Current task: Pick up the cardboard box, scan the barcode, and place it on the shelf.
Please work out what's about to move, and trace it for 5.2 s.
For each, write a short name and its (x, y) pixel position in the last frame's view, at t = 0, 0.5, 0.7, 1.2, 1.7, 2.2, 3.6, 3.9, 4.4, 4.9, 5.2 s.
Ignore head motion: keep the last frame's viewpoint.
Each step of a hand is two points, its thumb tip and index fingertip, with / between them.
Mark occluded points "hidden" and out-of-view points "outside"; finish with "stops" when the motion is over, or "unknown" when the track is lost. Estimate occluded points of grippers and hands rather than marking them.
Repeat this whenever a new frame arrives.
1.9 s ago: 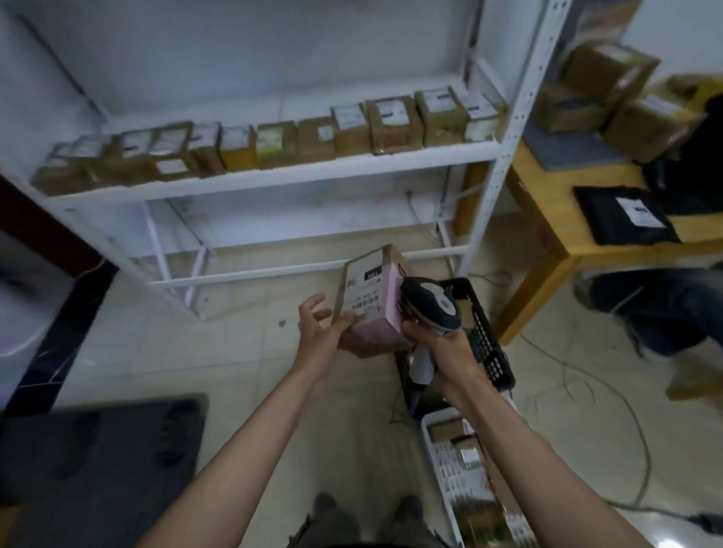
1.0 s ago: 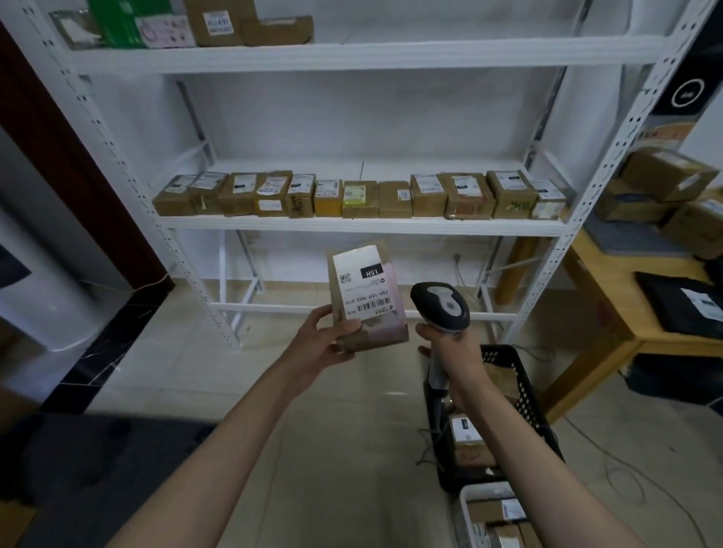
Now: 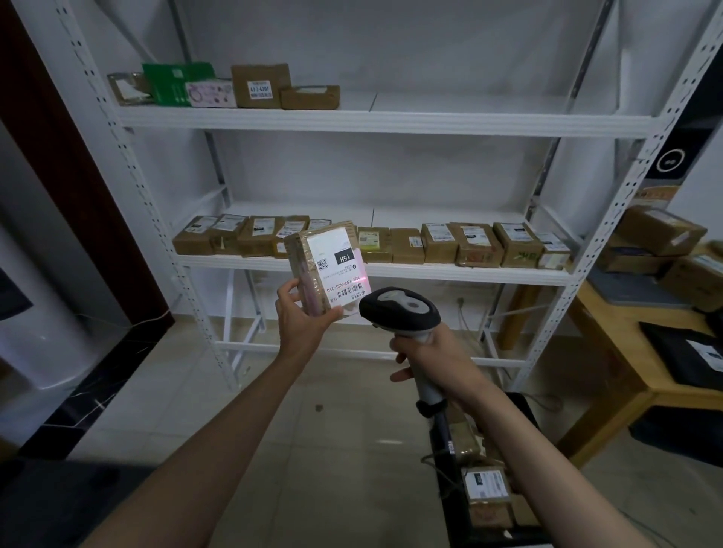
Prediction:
handheld barcode scanner: (404, 320) (390, 234) (384, 172) (402, 75) (394, 47) (384, 61) (453, 226) (519, 367) outside outside outside
cardboard box with pink patch: (329, 269) (313, 223) (320, 177) (354, 88) (358, 68) (356, 89) hidden hidden hidden hidden hidden
left hand: (342, 310)/(301, 282) (316, 256)/(285, 236) (313, 197)/(287, 186) (347, 80)/(333, 83) (350, 79)/(341, 63) (347, 96)/(340, 89) (420, 245)/(417, 241) (477, 368)/(474, 363) outside outside outside
right hand: (392, 345)/(385, 326) (372, 255)/(379, 229) (365, 193)/(373, 172) (385, 99)/(383, 82) (383, 66)/(380, 54) (373, 79)/(372, 71) (434, 239)/(437, 232) (494, 370)/(498, 366) outside outside outside

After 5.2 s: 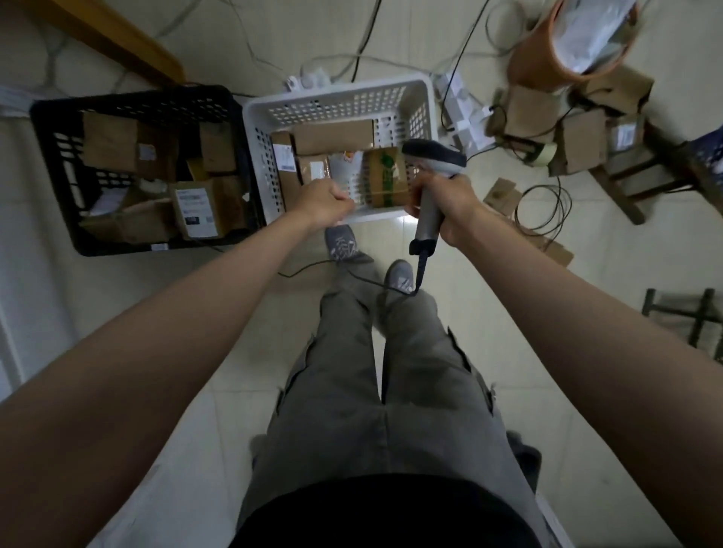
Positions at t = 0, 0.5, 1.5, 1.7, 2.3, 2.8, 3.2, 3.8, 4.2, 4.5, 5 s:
handheld barcode scanner: (435, 165) (409, 170) (410, 169) (409, 164) (371, 151) (121, 340) outside hidden hidden hidden hidden
cardboard box with green tape: (386, 177) (386, 177) (378, 176) (374, 174) (343, 195) (155, 399) outside hidden hidden hidden hidden
left hand: (350, 203)/(349, 208) (364, 201)/(363, 203) (393, 182)/(364, 178) (385, 180)/(359, 177) (337, 197)/(324, 208) (138, 384)/(160, 377) outside unknown
right hand: (415, 190)/(415, 183) (396, 180)/(397, 180) (396, 181)/(396, 181) (395, 178)/(392, 178) (362, 177)/(363, 172) (155, 366)/(133, 369) outside unknown

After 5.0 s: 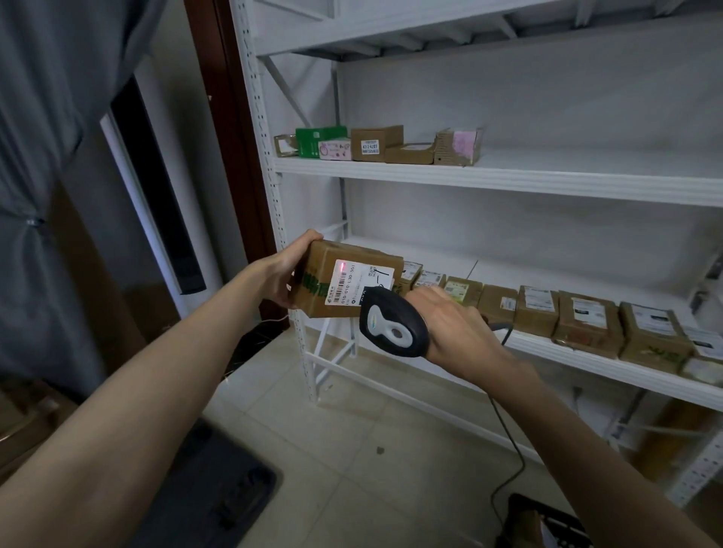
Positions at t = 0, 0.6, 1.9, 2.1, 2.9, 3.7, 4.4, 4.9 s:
handheld barcode scanner: (393, 323) (499, 239) (544, 128) (541, 126) (533, 167) outside outside outside
cardboard box with green tape: (348, 280) (404, 235) (503, 142) (497, 142) (497, 145) hidden hidden hidden
left hand: (328, 236)/(326, 274) (368, 210)/(386, 234) (489, 160)/(481, 150) (486, 154)/(471, 148) (485, 184)/(476, 188) outside outside outside
right hand: (406, 325)/(404, 309) (476, 258)/(488, 238) (522, 135)/(528, 137) (519, 132)/(526, 136) (514, 177)/(523, 173) outside outside outside

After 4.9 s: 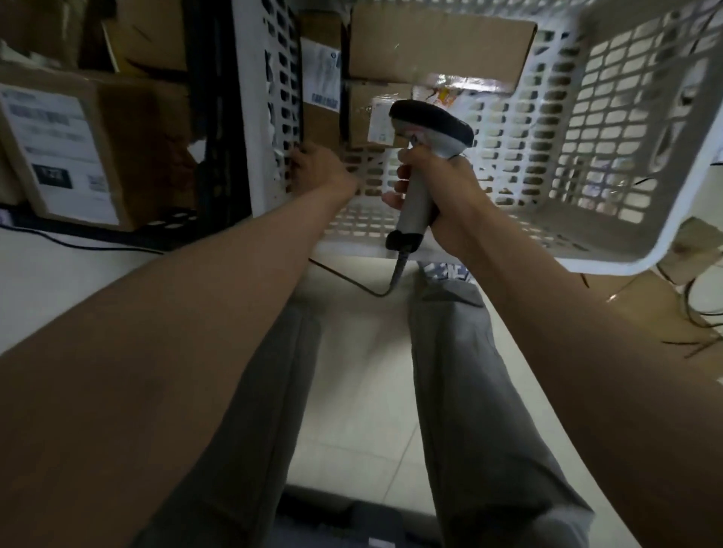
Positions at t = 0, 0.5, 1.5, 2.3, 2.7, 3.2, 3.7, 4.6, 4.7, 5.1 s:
left hand: (363, 180)/(302, 146) (344, 166)/(308, 147) unknown

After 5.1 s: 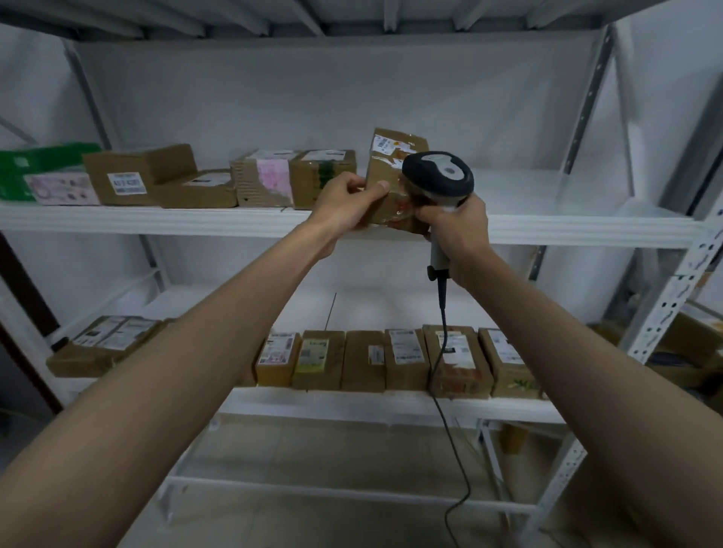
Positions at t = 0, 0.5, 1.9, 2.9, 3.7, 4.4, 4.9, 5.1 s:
handheld barcode scanner: (437, 184) (420, 169) (431, 218) outside outside outside outside outside
left hand: (386, 182)/(373, 184) (376, 192)/(357, 168) (347, 234)/(343, 213) outside outside outside outside outside
right hand: (418, 214)/(432, 191) (406, 190)/(416, 176) (412, 242)/(416, 227) outside outside outside outside outside

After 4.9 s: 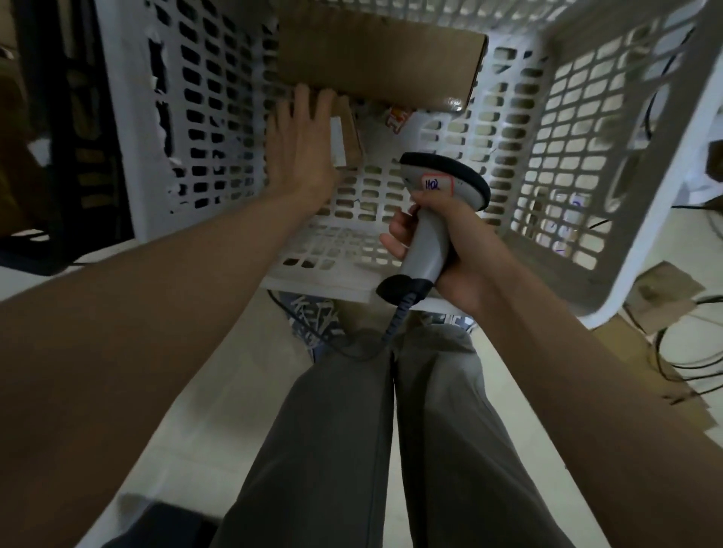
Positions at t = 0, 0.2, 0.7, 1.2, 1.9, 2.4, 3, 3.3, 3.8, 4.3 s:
handheld barcode scanner: (441, 190) (465, 182) (575, 100) hidden hidden hidden hidden hidden hidden hidden
small cardboard box with white labels: (341, 136) (358, 129) hidden hidden hidden hidden hidden hidden hidden hidden
left hand: (344, 173)/(326, 92) (380, 175)/(318, 77) (399, 336)/(159, 135) unknown
right hand: (407, 200)/(405, 208) (422, 198)/(417, 198) (410, 171)/(429, 153) unknown

